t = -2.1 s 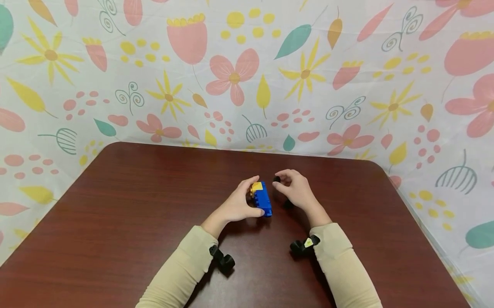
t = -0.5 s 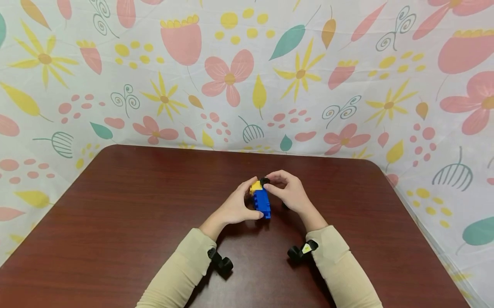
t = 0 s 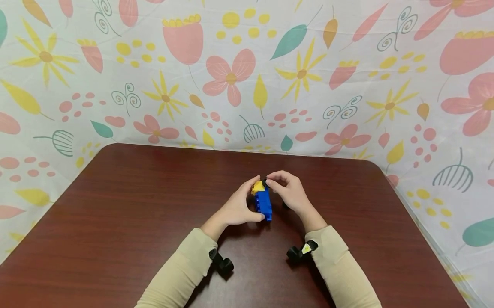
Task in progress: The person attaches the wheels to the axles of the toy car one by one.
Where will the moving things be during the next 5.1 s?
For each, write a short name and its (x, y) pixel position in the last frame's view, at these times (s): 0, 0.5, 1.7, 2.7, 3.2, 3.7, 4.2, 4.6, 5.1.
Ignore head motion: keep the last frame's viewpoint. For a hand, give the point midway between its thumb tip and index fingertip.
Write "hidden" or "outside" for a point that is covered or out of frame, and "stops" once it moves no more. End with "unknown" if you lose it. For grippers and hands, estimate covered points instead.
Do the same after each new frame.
right hand: (275, 179) (273, 179) (273, 178) (271, 178) (273, 176) (275, 177) (280, 180) (283, 182) (286, 187)

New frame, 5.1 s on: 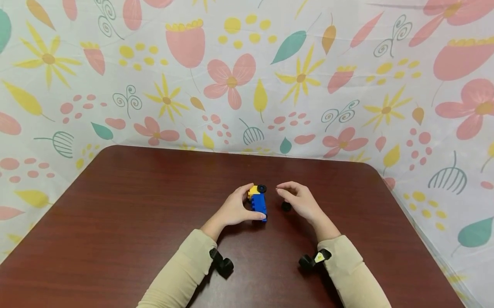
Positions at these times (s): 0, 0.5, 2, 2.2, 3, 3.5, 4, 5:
black toy wheel: (286, 206) (286, 206) (286, 204) (286, 204) (286, 200) (285, 197) (284, 193) (280, 196)
right hand: (286, 189) (290, 189) (291, 205) (292, 206) (291, 201) stops

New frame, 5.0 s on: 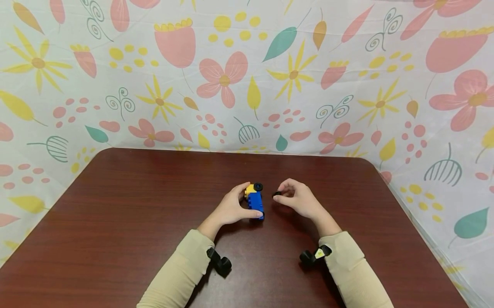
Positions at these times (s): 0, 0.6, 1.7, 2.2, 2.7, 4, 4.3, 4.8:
black toy wheel: (276, 194) (273, 194) (269, 196) (265, 198) (262, 200) (263, 202) stops
right hand: (285, 196) (283, 197) (275, 196) (271, 199) (269, 202) (268, 187) stops

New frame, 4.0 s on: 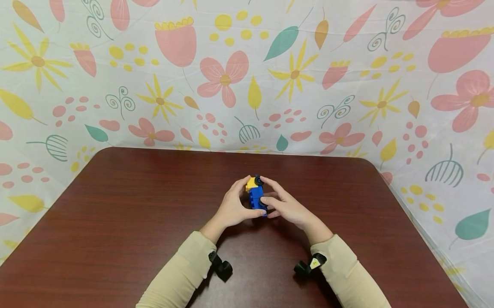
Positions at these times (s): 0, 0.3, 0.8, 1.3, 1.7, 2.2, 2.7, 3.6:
blue and yellow toy car: (256, 194) (258, 196) (258, 195) (258, 195) (255, 194) (250, 187) (250, 188) (256, 181)
black toy wheel: (259, 181) (260, 183) (260, 183) (259, 182) (258, 180) (251, 175) (249, 175) hidden
black toy wheel: (263, 203) (264, 204) (265, 204) (265, 206) (263, 203) (257, 193) (258, 187) (266, 190)
left hand: (265, 193) (268, 194) (268, 193) (268, 194) (264, 192) (258, 186) (255, 183) (251, 180)
right hand: (269, 187) (268, 188) (269, 188) (268, 190) (269, 185) (268, 195) (270, 193) (280, 182)

